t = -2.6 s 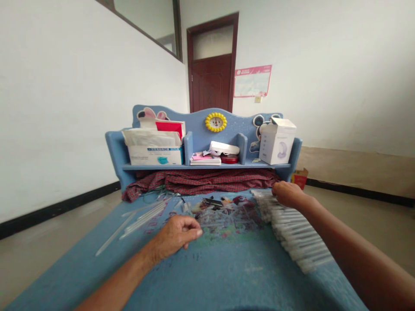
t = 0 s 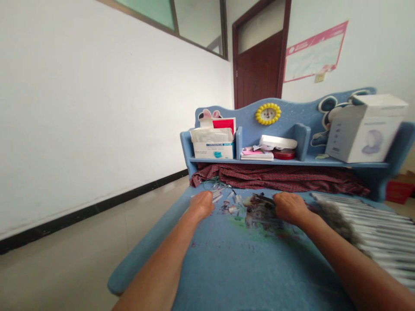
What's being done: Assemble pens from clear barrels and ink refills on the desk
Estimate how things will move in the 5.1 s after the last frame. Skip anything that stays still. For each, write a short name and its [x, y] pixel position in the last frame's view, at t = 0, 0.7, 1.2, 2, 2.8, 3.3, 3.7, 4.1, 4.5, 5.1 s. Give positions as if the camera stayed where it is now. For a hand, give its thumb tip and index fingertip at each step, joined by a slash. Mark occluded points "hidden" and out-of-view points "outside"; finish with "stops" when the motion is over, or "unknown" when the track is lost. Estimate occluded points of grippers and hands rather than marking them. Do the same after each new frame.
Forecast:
clear pen barrel: [204, 202] [232, 201] [234, 203] [240, 204] [241, 209] [241, 211] [242, 212] [242, 214] [242, 213] [239, 218]
thin black ink refill: hidden [251, 186] [261, 185] [258, 190] hidden hidden hidden hidden hidden hidden
small black pen tip: hidden hidden hidden hidden hidden [269, 203] [259, 195] [256, 195] [255, 196] [256, 204]
left hand: [211, 204]/[212, 206] [236, 203]/[238, 200] [237, 205]/[240, 203] [240, 210]/[243, 209] [245, 210]/[248, 207] [247, 214]/[248, 212] [248, 215]/[249, 214] [248, 217]/[249, 215] [247, 217]/[249, 215] [247, 221]/[245, 221]
right hand: [280, 204]/[276, 204] [262, 193]/[258, 189] [283, 172]/[278, 173] [277, 175]/[274, 177] [273, 200]/[271, 203] [271, 207]/[269, 207] [263, 195]/[260, 194] [260, 196]/[257, 195] [258, 198]/[254, 197] [257, 206]/[256, 207]

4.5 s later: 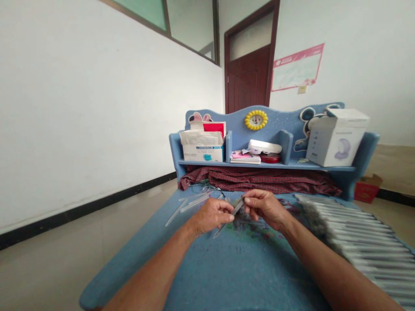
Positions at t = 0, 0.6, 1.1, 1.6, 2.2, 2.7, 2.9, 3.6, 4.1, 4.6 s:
clear pen barrel: [230, 216] [227, 220] [226, 221] [226, 221] [224, 223] [224, 225] [224, 225] [224, 225] [226, 223] [229, 221]
small black pen tip: [243, 199] [243, 207] [244, 209] hidden hidden hidden hidden hidden hidden hidden
left hand: [235, 220]/[237, 217] [235, 223]/[233, 224] [232, 224]/[231, 223] [231, 224]/[231, 223] [231, 227]/[230, 225] stops
right hand: [246, 200]/[242, 199] [245, 208]/[244, 210] [245, 211]/[245, 212] [243, 207]/[249, 216] [242, 206]/[250, 221] [243, 214]/[248, 221] [243, 214]/[247, 220] [242, 215]/[247, 221] [242, 210]/[250, 222] [247, 202]/[254, 214]

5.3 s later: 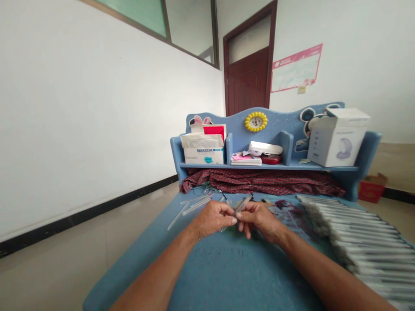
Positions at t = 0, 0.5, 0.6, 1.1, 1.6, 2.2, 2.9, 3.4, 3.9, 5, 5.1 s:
clear pen barrel: [236, 213] [252, 199] [255, 198] [254, 199] [251, 201] [246, 204] [242, 210] [242, 209] [241, 202] [315, 195] [322, 194]
small black pen tip: [251, 195] [238, 210] [240, 209] [239, 211] [236, 210] hidden hidden hidden hidden hidden hidden
clear pen cap: hidden hidden hidden [224, 213] [230, 214] [237, 219] [241, 225] [241, 224] [241, 218] hidden hidden
left hand: [236, 222]/[234, 223] [219, 199]/[219, 203] [215, 200]/[215, 203] [225, 217]/[226, 217] [234, 217]/[232, 214] [240, 224]/[239, 221] [242, 232]/[240, 230] [243, 234]/[242, 231] [243, 227]/[241, 226] [248, 223]/[246, 223] [249, 225]/[246, 226]
right hand: [236, 214]/[236, 219] [250, 198]/[252, 203] [253, 196]/[255, 200] [251, 198]/[254, 203] [248, 199]/[249, 204] [244, 203]/[246, 209] [242, 216]/[239, 219] [242, 218]/[241, 221] [240, 210]/[240, 214] [311, 201]/[302, 201] [333, 201]/[322, 200]

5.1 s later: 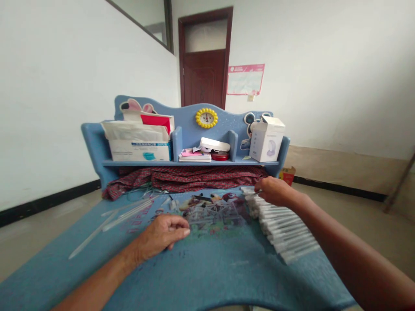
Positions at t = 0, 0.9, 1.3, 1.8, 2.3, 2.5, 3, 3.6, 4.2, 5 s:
clear pen barrel: hidden hidden hidden hidden hidden [114, 230] [128, 225] [145, 217] [148, 220] [174, 216]
thin black ink refill: hidden hidden hidden hidden [172, 209] [176, 211] [184, 203] [196, 198] [196, 205] hidden
left hand: [191, 232]/[189, 233] [178, 219]/[178, 221] [163, 218]/[167, 215] [149, 218]/[155, 211] [125, 224]/[129, 222] [126, 226]/[130, 223] [139, 222]/[141, 223] [156, 216]/[157, 215] [158, 218]/[159, 219] [175, 217]/[176, 214]
right hand: [262, 194]/[256, 194] [262, 201]/[257, 201] [208, 223]/[204, 225] [181, 219]/[184, 216] [184, 215]/[183, 212] [189, 214]/[189, 212] [203, 204]/[202, 208] [214, 199]/[215, 204] [213, 202]/[214, 207] [208, 206]/[207, 209]

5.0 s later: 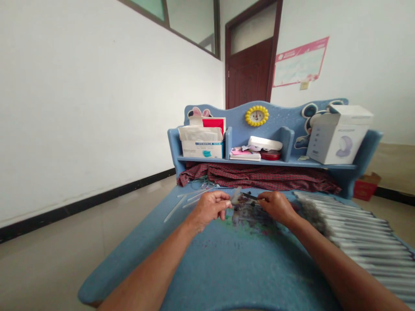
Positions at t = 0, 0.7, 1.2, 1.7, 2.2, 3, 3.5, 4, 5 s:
clear pen barrel: [230, 202] [230, 205] [232, 209] [232, 212] [233, 214] [232, 215] [233, 216] stops
small black pen tip: [258, 201] [251, 201] [250, 204] [249, 207] [250, 209] [249, 209] hidden hidden hidden
left hand: [231, 203]/[231, 202] [231, 209]/[231, 209] [232, 213]/[232, 213] [232, 215]/[234, 216] [233, 217]/[234, 218] [234, 217]/[234, 219] [235, 220]/[234, 222] [235, 221]/[236, 225] [239, 224]/[236, 222]
right hand: [259, 200]/[257, 202] [251, 206]/[254, 205] [251, 209]/[252, 207] [253, 211]/[250, 210] [251, 213]/[250, 211] [248, 210]/[253, 217] [248, 210]/[251, 215] [247, 207]/[253, 215] [248, 206]/[252, 212]

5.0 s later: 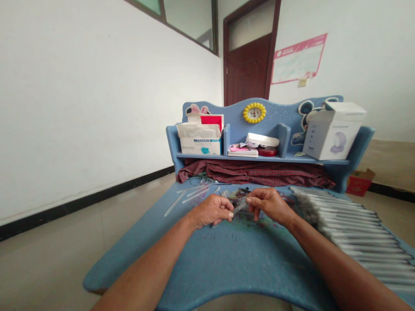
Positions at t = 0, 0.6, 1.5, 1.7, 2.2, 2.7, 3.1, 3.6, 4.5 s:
right hand: [245, 199]/[249, 205] [246, 200]/[256, 212] [247, 204]/[255, 213] [247, 206]/[252, 212] [245, 202]/[256, 214] [246, 205]/[253, 212] [245, 201]/[254, 213] [244, 200]/[253, 212] [245, 203]/[251, 211]

